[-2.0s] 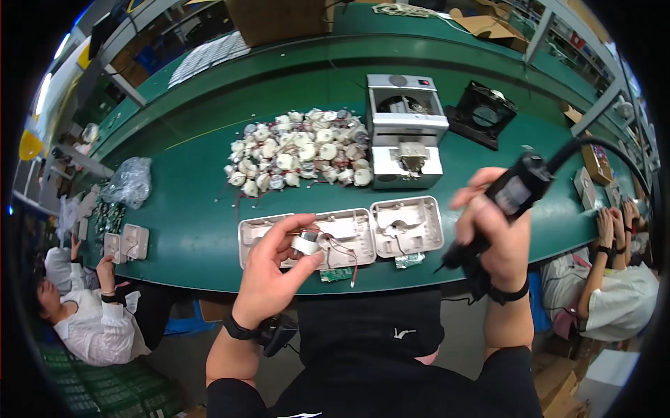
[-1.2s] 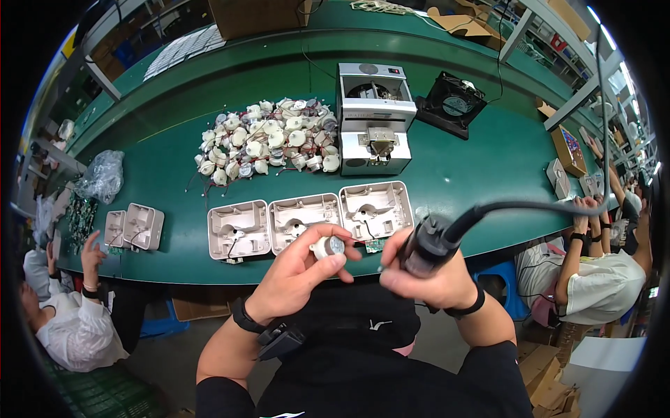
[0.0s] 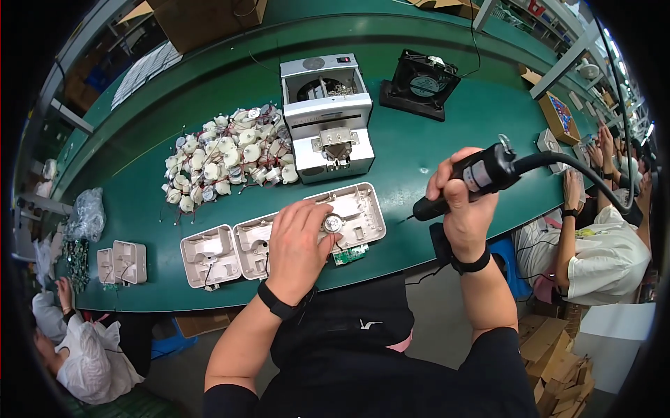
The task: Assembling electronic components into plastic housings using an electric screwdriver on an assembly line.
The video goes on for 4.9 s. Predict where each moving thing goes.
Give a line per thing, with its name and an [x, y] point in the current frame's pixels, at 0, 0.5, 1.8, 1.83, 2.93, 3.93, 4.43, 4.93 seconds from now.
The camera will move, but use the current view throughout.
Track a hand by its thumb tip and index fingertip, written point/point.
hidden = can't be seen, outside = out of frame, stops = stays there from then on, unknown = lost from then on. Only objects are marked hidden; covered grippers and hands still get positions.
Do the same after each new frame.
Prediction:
black electric screwdriver: [468, 182] [404, 72] [391, 169] [399, 162] [346, 194] [390, 79] [446, 177] [484, 232]
small round wired motor: [333, 223] [319, 222] [318, 233] stops
left hand: [333, 235]/[331, 216] [325, 256]/[338, 230] unknown
right hand: [450, 185]/[455, 156] [364, 45]/[367, 50] [354, 162]/[361, 147] [362, 150]/[369, 135] [305, 202]/[324, 175] [370, 47]/[370, 53] [473, 143]/[439, 129] [522, 223]/[490, 186]

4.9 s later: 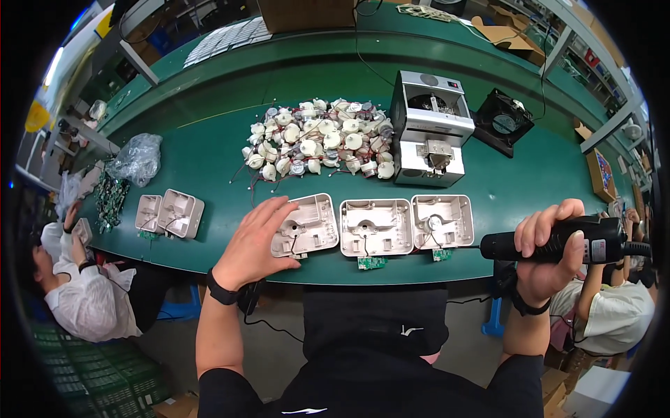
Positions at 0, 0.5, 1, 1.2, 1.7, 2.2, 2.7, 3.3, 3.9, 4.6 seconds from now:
black electric screwdriver: [555, 241] [558, 259] [550, 263] [544, 262] [550, 274] [541, 268] [510, 238] [462, 201] [420, 191] [509, 117]
small round wired motor: hidden hidden [248, 170] [242, 176] [249, 181] [347, 229] [360, 230] [364, 232] [372, 232] [374, 228]
left hand: [295, 265]/[295, 205] [254, 174]/[247, 153] [249, 171]/[243, 159] [245, 181]/[239, 162] [245, 186]/[241, 167] [356, 242]/[347, 225] [369, 240]/[361, 222] [366, 231]/[358, 216] [366, 232]/[358, 220] [348, 270]/[344, 202]
right hand: [580, 235]/[561, 210] [582, 256]/[565, 231] [572, 262]/[557, 234] [568, 259]/[551, 232] [571, 273]/[554, 244] [565, 275]/[542, 239] unknown

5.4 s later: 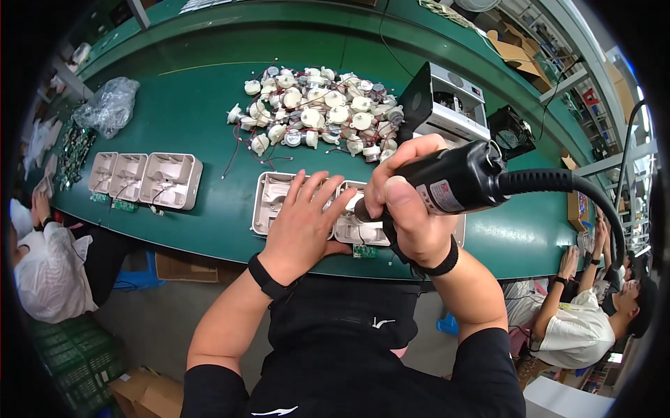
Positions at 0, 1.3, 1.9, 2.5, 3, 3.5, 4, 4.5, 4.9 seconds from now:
black electric screwdriver: [434, 185] [540, 248] [564, 242] [545, 134] [550, 170] [567, 252] [560, 260] [448, 173] [410, 164]
small round wired motor: hidden hidden hidden [229, 120] [222, 127] [324, 192] [336, 200] stops
left hand: [343, 248]/[354, 192] [365, 246]/[385, 196] [340, 191]/[334, 150] [228, 129]/[230, 108] [225, 125]/[224, 112] [332, 208]/[337, 184] [336, 213]/[344, 189] [336, 211]/[342, 187] unknown
right hand: [381, 187]/[397, 159] [532, 230]/[536, 225] [578, 225]/[577, 217] [547, 105]/[533, 108] [560, 143]/[543, 139] [585, 253]/[563, 212] [565, 267]/[546, 221] [406, 164]/[418, 142] [366, 156]/[381, 142]

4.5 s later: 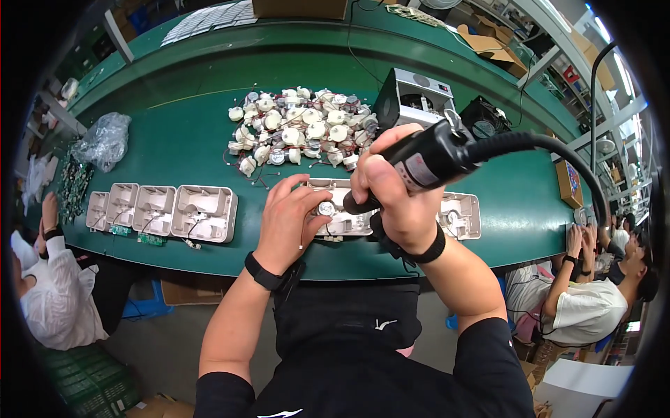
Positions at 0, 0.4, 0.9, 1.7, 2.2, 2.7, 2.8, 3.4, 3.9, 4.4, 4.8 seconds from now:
black electric screwdriver: [411, 167] [380, 165] [492, 153] [421, 164] [342, 151] [325, 168] [325, 162] [335, 150] [342, 137] [245, 233] [256, 239]
white plastic housing with circuit board: [410, 210] [410, 210] [410, 210] [410, 210] [410, 210] [410, 210] [410, 210] [410, 210] [410, 210] [410, 210] [439, 214]
white plastic housing with circuit board: [337, 207] [337, 207] [337, 207] [337, 207] [337, 207] [337, 207] [337, 207] [337, 207] [337, 207] [337, 207] [350, 212]
right hand: [371, 164]/[382, 144] [339, 164]/[351, 149] [473, 126]/[468, 123] [377, 156]/[382, 135] [303, 163]/[314, 145] [285, 174]/[306, 168] [287, 165]/[305, 164] [304, 148]/[314, 155] [293, 152]/[312, 132] [293, 258]/[304, 229] [365, 246]/[380, 234]

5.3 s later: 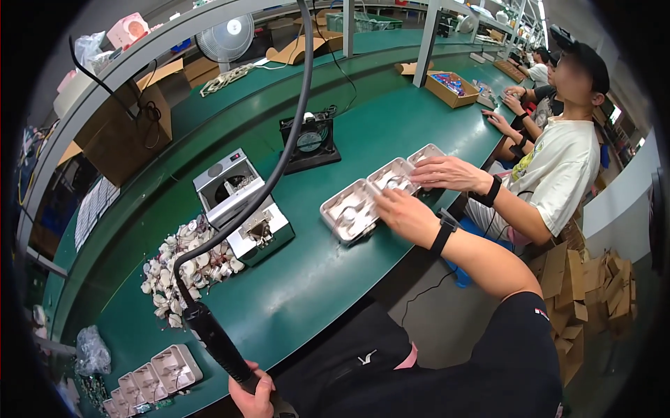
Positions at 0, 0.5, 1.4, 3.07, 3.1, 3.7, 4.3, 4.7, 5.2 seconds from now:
black electric screwdriver: [222, 348] [301, 298] [288, 279] [409, 211] [409, 214] [556, 286] [466, 304] [394, 285] [364, 249]
small round wired motor: hidden hidden hidden [147, 346] [146, 344] [145, 317] [138, 289] [221, 311] [258, 308]
white plastic housing with circuit board: [395, 180] [354, 207] hidden hidden hidden hidden hidden hidden hidden
white plastic housing with circuit board: [177, 368] [177, 368] [256, 323] [283, 283] stops
white plastic housing with circuit board: [150, 382] [150, 382] [213, 348] [235, 321] stops
white plastic housing with circuit board: [131, 391] [131, 391] [174, 360] [195, 346] stops
left hand: [264, 377]/[250, 365] [313, 353]/[301, 336] [196, 361]/[187, 361] [153, 355]/[149, 344] [148, 351]/[146, 339] [148, 320]/[151, 309] [139, 282]/[138, 271] [223, 313]/[225, 297] [260, 317]/[257, 297]
right hand: [388, 220]/[381, 210] [316, 313]/[300, 280] [273, 280]/[274, 255] [411, 192]/[408, 185] [410, 193]/[407, 186] [538, 295]/[543, 271] [473, 316]/[459, 284] [367, 302]/[370, 268] [339, 255]/[343, 235]

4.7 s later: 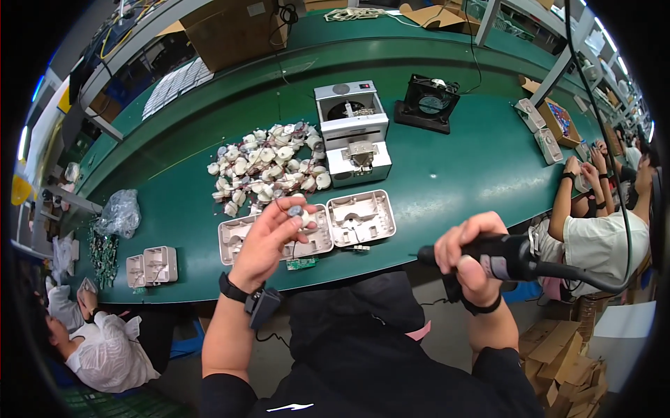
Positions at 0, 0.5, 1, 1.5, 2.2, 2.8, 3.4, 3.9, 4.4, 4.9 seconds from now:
black electric screwdriver: [482, 257] [455, 219] [461, 217] [455, 195] [405, 121] [397, 177] [403, 166] [398, 134] [372, 178] [363, 193]
small round wired motor: [299, 215] [334, 227] [343, 223] [351, 220] [352, 220] [356, 214] [355, 214] [355, 214] hidden hidden
left hand: [300, 218]/[307, 205] [331, 236]/[334, 217] [348, 233]/[367, 213] [346, 230]/[352, 208] [351, 229]/[352, 211] [353, 224]/[354, 206] [353, 224]/[353, 206] [354, 225]/[350, 199] stops
right hand: [458, 260]/[467, 234] [433, 213]/[443, 199] [442, 209]/[452, 197] [446, 185]/[451, 174] [393, 101]/[394, 97] [381, 172]/[389, 157] [388, 155]/[394, 142] [387, 116]/[387, 109] [343, 181]/[354, 163] [330, 200]/[341, 179]

